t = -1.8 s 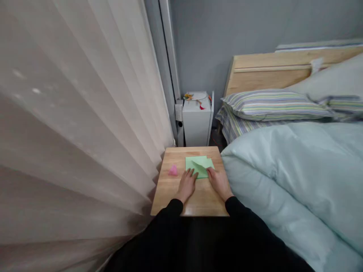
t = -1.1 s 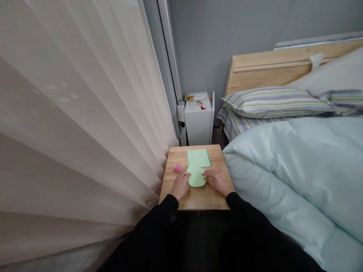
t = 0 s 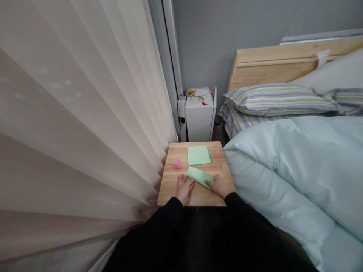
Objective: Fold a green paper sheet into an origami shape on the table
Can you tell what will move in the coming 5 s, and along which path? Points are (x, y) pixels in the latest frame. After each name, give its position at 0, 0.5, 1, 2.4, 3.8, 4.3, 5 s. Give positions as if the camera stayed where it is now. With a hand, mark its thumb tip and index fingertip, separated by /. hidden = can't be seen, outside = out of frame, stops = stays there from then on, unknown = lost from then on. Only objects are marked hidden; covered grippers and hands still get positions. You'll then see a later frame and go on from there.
light green paper sheet: (200, 178) (200, 176) (194, 174) (203, 179) (205, 182) (206, 186) (206, 186)
left hand: (194, 177)/(185, 174) (192, 175)/(187, 177) (195, 168)/(195, 166) (207, 170)/(209, 168) (203, 167)/(200, 160) (205, 170)/(204, 167) (204, 169)/(202, 168)
right hand: (205, 181)/(209, 185) (204, 178)/(205, 181) (198, 180)/(198, 180) (207, 167)/(208, 169) (208, 167)/(209, 171) (204, 171)/(205, 175) (204, 172)/(205, 176)

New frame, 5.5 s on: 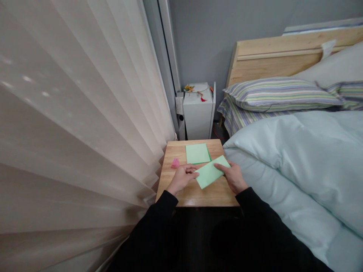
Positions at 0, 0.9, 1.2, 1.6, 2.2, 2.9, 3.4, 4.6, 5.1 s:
light green paper sheet: (211, 172) (203, 181) (204, 180) (203, 181) (203, 181) (200, 179) (203, 180) (203, 189) (207, 170)
left hand: (202, 175)/(199, 170) (203, 166)/(201, 166) (203, 167)/(201, 166) (202, 166)/(200, 165) (202, 165)/(200, 165) (197, 164)/(195, 163) (198, 164)/(197, 161) (199, 167)/(200, 168) (195, 174)/(192, 176)
right hand: (214, 164)/(216, 163) (206, 168)/(206, 167) (207, 167)/(207, 168) (210, 165)/(209, 168) (209, 164)/(210, 169) (205, 162)/(206, 167) (206, 162)/(207, 168) (199, 173)/(201, 178) (211, 161)/(217, 158)

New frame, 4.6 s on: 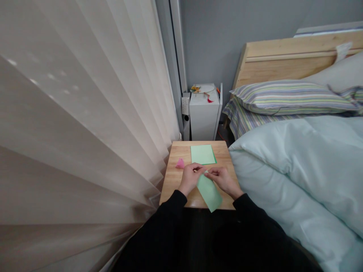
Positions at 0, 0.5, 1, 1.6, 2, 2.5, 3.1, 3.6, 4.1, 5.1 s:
light green paper sheet: (209, 191) (212, 172) (207, 177) (206, 179) (206, 179) (206, 179) (204, 181) (204, 187) (204, 189) (202, 180)
left hand: (205, 168)/(205, 169) (201, 175)/(197, 177) (207, 169)/(205, 167) (207, 168)/(206, 167) (207, 168)/(206, 167) (207, 168)/(206, 168) (202, 164)/(201, 168) (208, 169)/(207, 170) (211, 172)/(210, 177) (199, 166)/(198, 166)
right hand: (204, 174)/(206, 179) (217, 162)/(223, 160) (211, 165)/(216, 163) (210, 166)/(214, 167) (210, 166)/(214, 167) (210, 166)/(214, 167) (208, 169)/(212, 170) (208, 169)/(209, 173) (208, 170)/(209, 173) (207, 173)/(208, 175)

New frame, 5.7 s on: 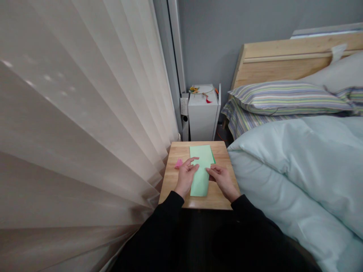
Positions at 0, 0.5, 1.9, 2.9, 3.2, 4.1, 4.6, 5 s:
light green paper sheet: (200, 180) (201, 180) (202, 182) (201, 181) (201, 181) (205, 186) (208, 195) (204, 173)
left hand: (201, 165)/(199, 159) (202, 166)/(199, 160) (202, 164)/(198, 160) (202, 164)/(201, 165) (202, 165)/(202, 167) (205, 168)/(204, 169) (204, 170)/(203, 173) (190, 162)/(189, 166)
right hand: (206, 169)/(209, 172) (206, 169)/(210, 172) (204, 172)/(206, 175) (207, 168)/(209, 173) (208, 167)/(210, 171) (208, 167)/(211, 174) (203, 176)/(205, 181) (214, 167)/(216, 170)

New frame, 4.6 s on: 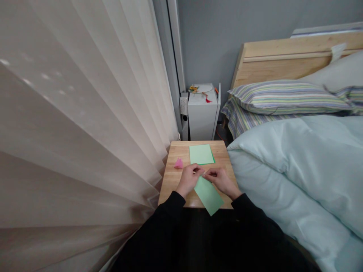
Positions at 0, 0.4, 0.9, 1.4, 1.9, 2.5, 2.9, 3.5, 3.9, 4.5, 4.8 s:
light green paper sheet: (208, 194) (204, 173) (207, 178) (208, 177) (207, 177) (207, 177) (208, 179) (206, 179) (206, 181) (201, 168) (206, 170)
left hand: (203, 170)/(203, 173) (190, 161)/(188, 166) (209, 174)/(206, 176) (207, 169)/(207, 168) (206, 167)/(206, 169) (206, 167)/(206, 168) (206, 167)/(206, 171) (199, 163)/(197, 165) (196, 161)/(196, 165) (206, 171)/(203, 168) (187, 157)/(198, 161)
right hand: (202, 175)/(204, 180) (213, 166)/(215, 170) (209, 167)/(211, 168) (209, 166)/(212, 168) (210, 166)/(212, 168) (211, 165)/(212, 167) (210, 164)/(213, 169) (209, 166)/(212, 171) (209, 166)/(212, 172) (211, 169)/(206, 164) (209, 168)/(209, 170)

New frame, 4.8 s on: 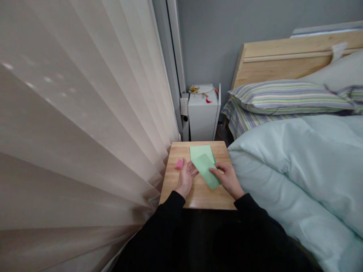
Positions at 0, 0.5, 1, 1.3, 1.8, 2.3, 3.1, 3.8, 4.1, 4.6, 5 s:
light green paper sheet: (206, 171) (205, 175) (206, 180) (207, 181) (200, 172) (204, 170) (208, 171) (205, 169) (212, 177) (206, 182) (204, 181)
left hand: (187, 157)/(198, 161) (203, 165)/(204, 166) (205, 167)/(206, 173) (203, 165)/(204, 173) (192, 158)/(195, 160) (199, 163)/(197, 167) (197, 165)/(198, 161) (196, 165)/(194, 164) (207, 178)/(205, 174) (207, 169)/(205, 169) (204, 168)/(203, 172)
right hand: (209, 169)/(209, 171) (207, 169)/(209, 171) (211, 165)/(213, 169) (212, 165)/(213, 170) (206, 172)/(209, 174) (213, 166)/(219, 162) (214, 164)/(216, 163) (214, 166)/(218, 163) (216, 165)/(220, 163) (207, 169)/(211, 167) (207, 168)/(212, 166)

